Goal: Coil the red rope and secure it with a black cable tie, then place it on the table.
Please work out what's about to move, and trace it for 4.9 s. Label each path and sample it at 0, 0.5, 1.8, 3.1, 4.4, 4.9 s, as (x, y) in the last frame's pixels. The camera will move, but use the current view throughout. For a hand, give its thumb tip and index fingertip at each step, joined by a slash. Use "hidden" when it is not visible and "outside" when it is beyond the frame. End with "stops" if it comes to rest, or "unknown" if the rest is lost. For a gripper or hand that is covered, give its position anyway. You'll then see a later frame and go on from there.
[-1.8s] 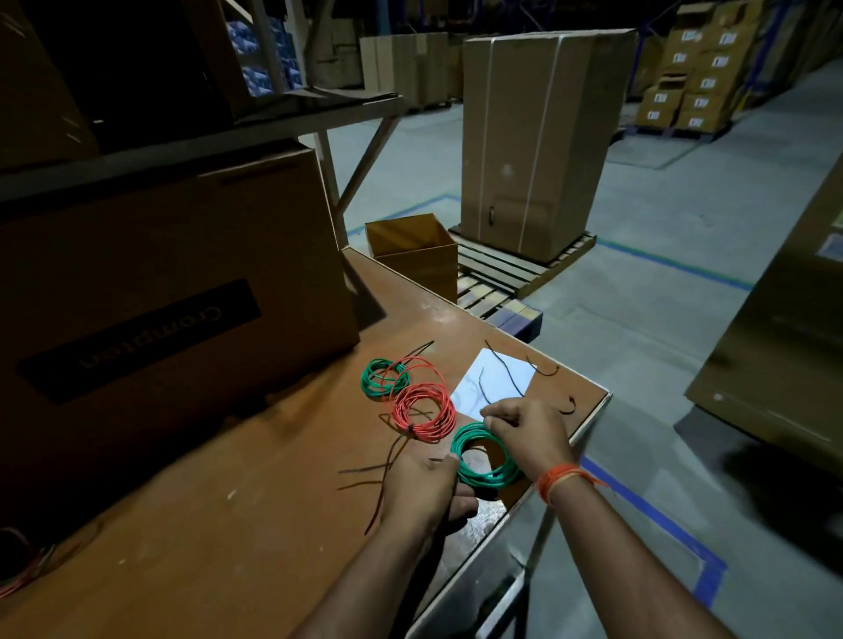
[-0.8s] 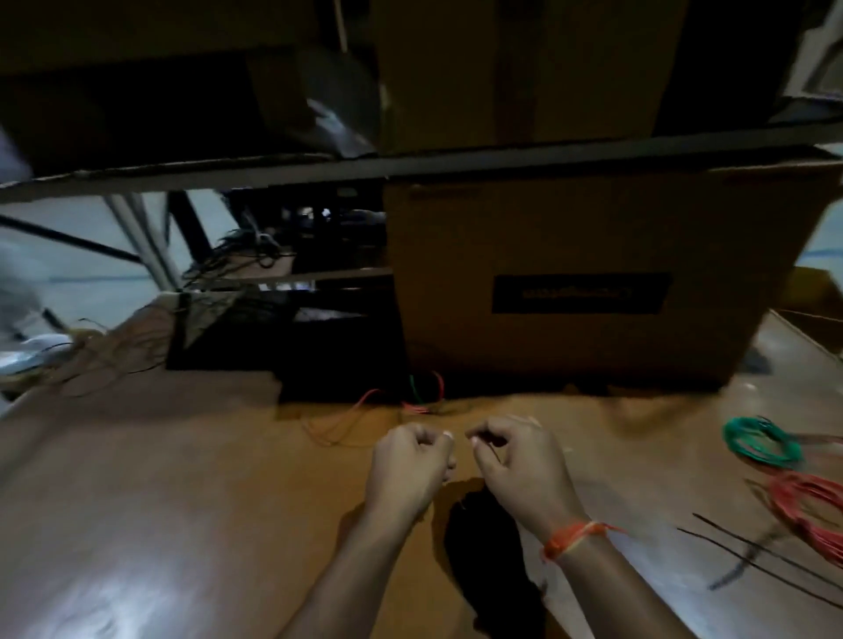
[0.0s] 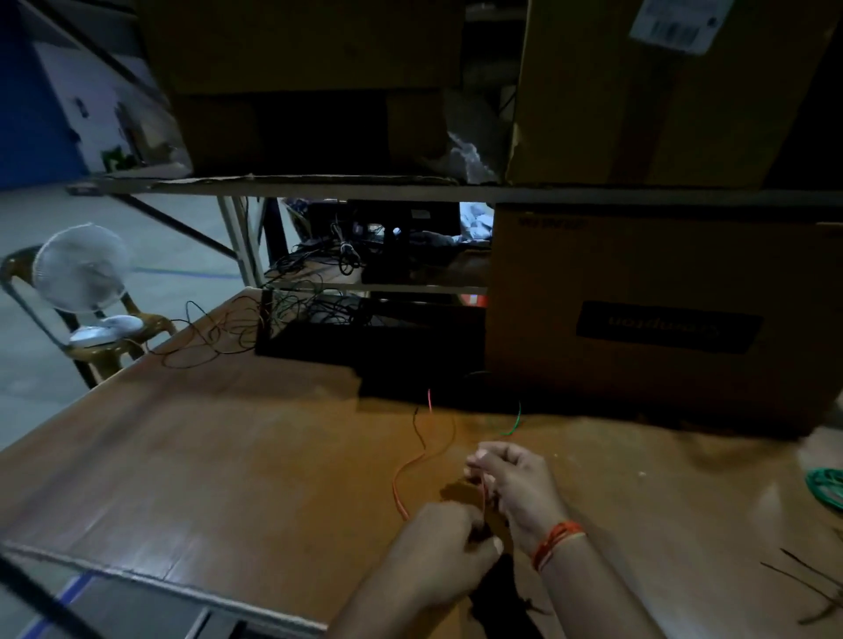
long red rope: (428, 468) (445, 569) (413, 490) outside (435, 575) (421, 558)
short green rope piece: (514, 419) (475, 555) (439, 454) (534, 480) stops
left hand: (500, 540)/(482, 552) outside (426, 544)/(426, 510) outside (324, 622)/(332, 601) (286, 538)/(289, 525)
right hand: (475, 457)/(473, 454) outside (510, 538)/(490, 534) outside outside outside

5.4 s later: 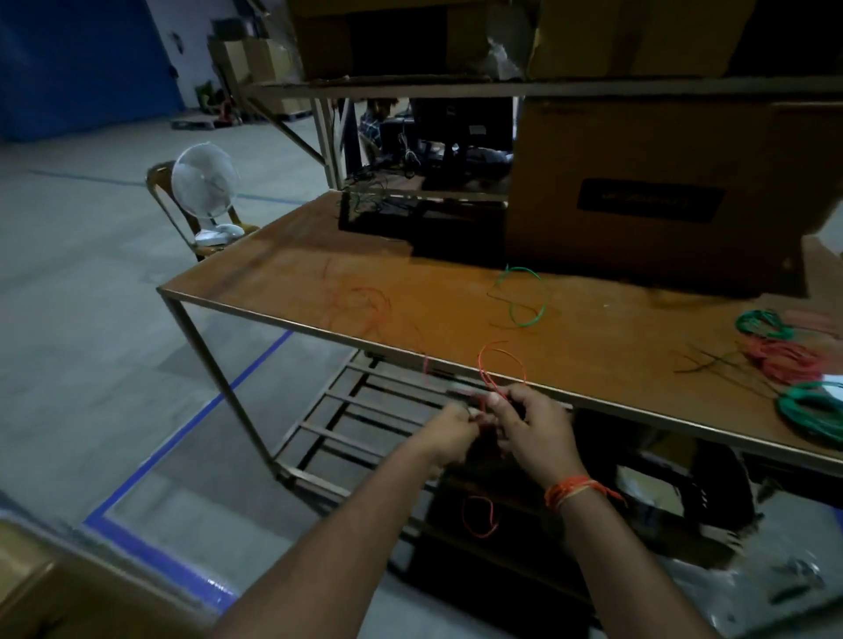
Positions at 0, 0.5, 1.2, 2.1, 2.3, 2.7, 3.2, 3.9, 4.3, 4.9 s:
long red rope: (493, 382) (576, 430) (523, 402) (477, 370) (471, 378) (489, 416) (488, 437) (470, 408) (473, 371) (442, 412)
left hand: (487, 419)/(498, 435) (529, 409)/(549, 442) (492, 357)/(510, 384) (448, 341)/(457, 349) (442, 339)/(460, 348) (476, 371)/(478, 390) (498, 386)/(496, 408) (463, 361)/(474, 379) (461, 317)/(452, 339) (440, 346)/(450, 372)
right hand: (493, 394)/(492, 410) (576, 449)/(571, 464) (559, 403)/(574, 379) (479, 458)/(484, 467) (505, 449)/(504, 458) (536, 379)/(518, 393) (509, 416)/(506, 429) (488, 413)/(485, 416) (492, 454)/(484, 420) (495, 451)/(490, 448)

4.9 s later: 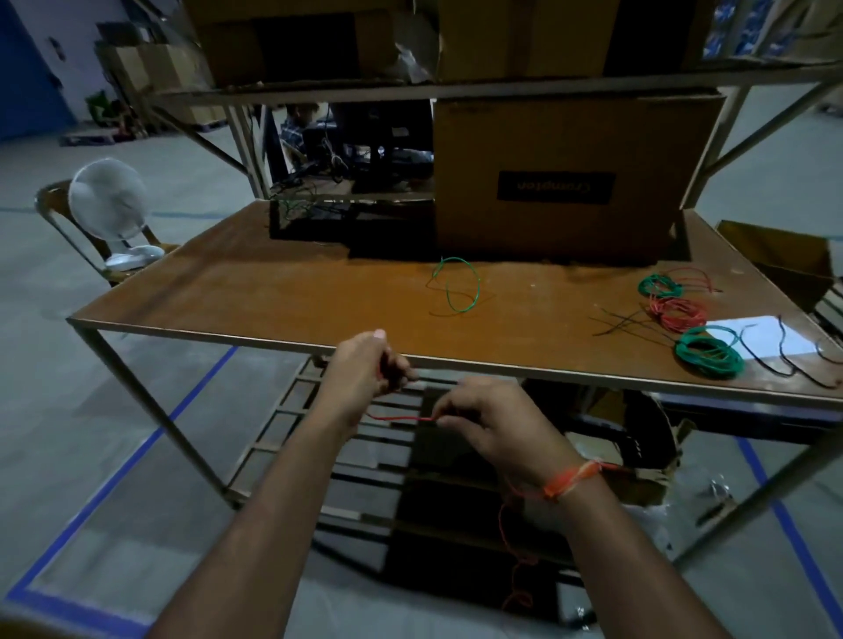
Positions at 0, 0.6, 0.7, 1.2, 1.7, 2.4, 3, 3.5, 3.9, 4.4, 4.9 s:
long red rope: (387, 393) (450, 435) (453, 443) (397, 409) (387, 440) (413, 474) (445, 491) (493, 486) (432, 455) (480, 462) (474, 493)
left hand: (379, 333)/(391, 355) (430, 393)/(429, 414) (431, 402)/(438, 423) (368, 391)/(355, 397) (364, 412)/(379, 423) (396, 431)/(389, 454) (430, 458)/(425, 476) (464, 458)/(459, 467) (405, 437)/(413, 445) (466, 444)/(484, 465) (457, 450)/(457, 474)
right hand: (440, 420)/(435, 418) (460, 396)/(460, 421) (461, 401)/(464, 430) (484, 460)/(485, 457) (434, 487)/(432, 484) (426, 433)/(418, 460) (457, 448)/(461, 474) (534, 471)/(535, 497) (534, 520)/(532, 518) (486, 466)/(484, 451) (478, 457)/(480, 482)

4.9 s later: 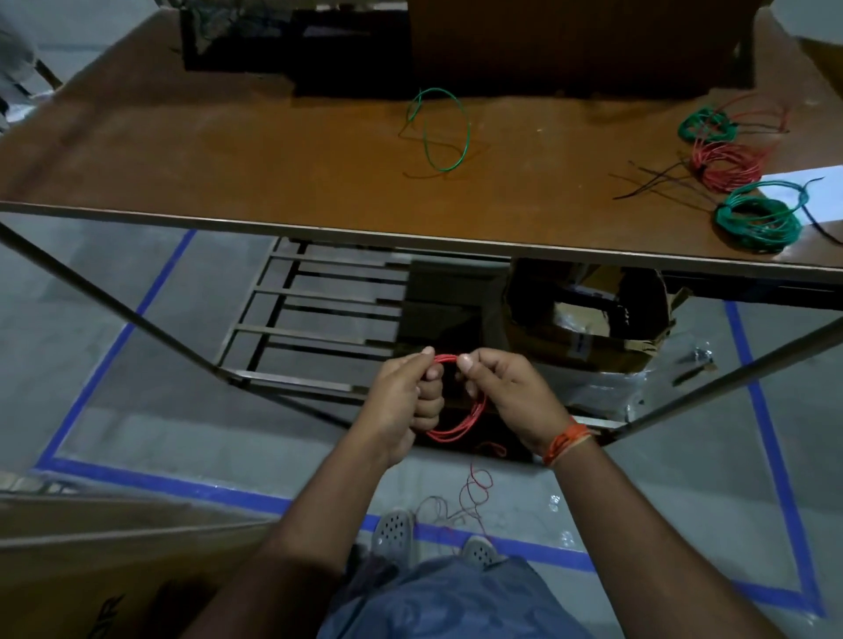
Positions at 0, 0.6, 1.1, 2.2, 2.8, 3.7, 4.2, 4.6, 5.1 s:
long red rope: (453, 398) (493, 432) (516, 422) (457, 387) (516, 412) (434, 364) (352, 321) (292, 300) (350, 305)
left hand: (434, 351)/(433, 381) (473, 383)/(481, 419) (474, 382)/(494, 408) (427, 348)/(445, 372) (505, 373)/(539, 394) (410, 310)/(418, 343) (320, 279)/(308, 299) (257, 273)/(262, 282) (335, 272)/(347, 303)
right hand: (459, 358)/(460, 385) (503, 384)/(498, 416) (543, 428)/(533, 381) (528, 442)/(529, 442) (529, 388)/(527, 383) (447, 324)/(437, 324) (413, 334)/(408, 348) (418, 361)/(409, 353) (348, 337)/(344, 328)

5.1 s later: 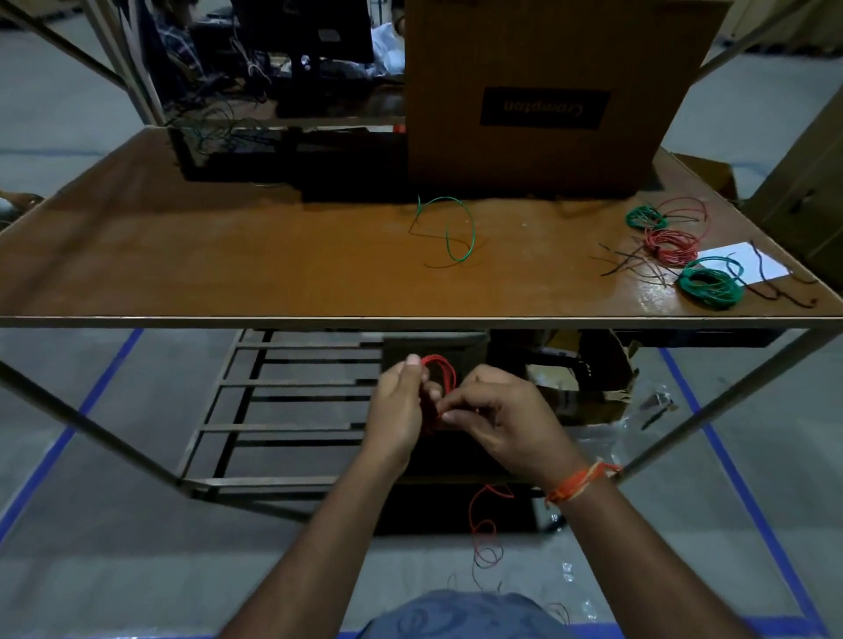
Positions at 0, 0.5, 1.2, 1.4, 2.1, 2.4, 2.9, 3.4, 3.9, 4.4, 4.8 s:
long red rope: (437, 385) (515, 422) (462, 363) (476, 377) (510, 401) (439, 376) (397, 372) (476, 382) (465, 385) (499, 402) (515, 410)
left hand: (412, 355)/(429, 383) (520, 361)/(525, 396) (419, 329)/(441, 344) (432, 342)/(455, 356) (481, 360)/(493, 382) (401, 348)/(419, 361) (358, 351)/(377, 359) (456, 354)/(473, 380) (455, 335)/(461, 360) (502, 351)/(508, 377) (522, 361)/(535, 391)
right hand: (446, 415)/(441, 407) (531, 379)/(528, 363) (604, 409)/(599, 409) (582, 426)/(570, 425) (528, 380)/(531, 387) (513, 423)/(515, 434) (531, 411)/(514, 410) (491, 363)/(485, 356) (546, 423)/(544, 428) (544, 378)/(534, 380) (549, 437)/(547, 445)

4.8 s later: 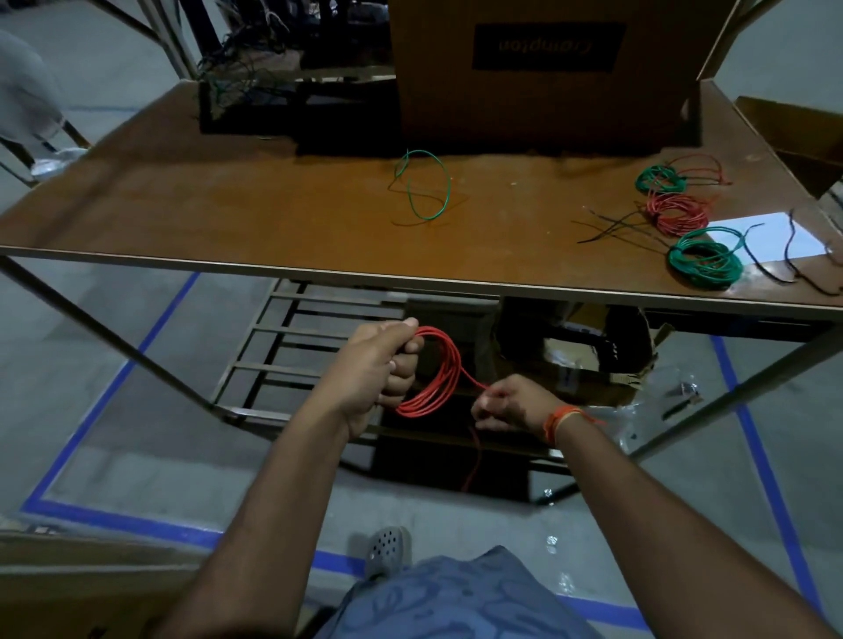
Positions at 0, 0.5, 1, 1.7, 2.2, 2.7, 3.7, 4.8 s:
long red rope: (428, 373) (405, 382) (344, 419) (341, 479) (297, 436) (329, 471) (450, 345) (426, 256)
left hand: (412, 322)/(408, 352) (373, 333)/(374, 368) (302, 375)/(302, 404) (317, 421)/(309, 455) (261, 400)/(266, 421) (318, 425)/(339, 461) (435, 292)/(444, 325) (383, 219)/(403, 236)
right hand: (484, 406)/(481, 414) (493, 417)/(489, 435) (417, 462)/(429, 408) (412, 483)/(400, 493) (408, 495)/(410, 502) (320, 494)/(323, 483) (480, 279)/(477, 329) (505, 317)/(503, 317)

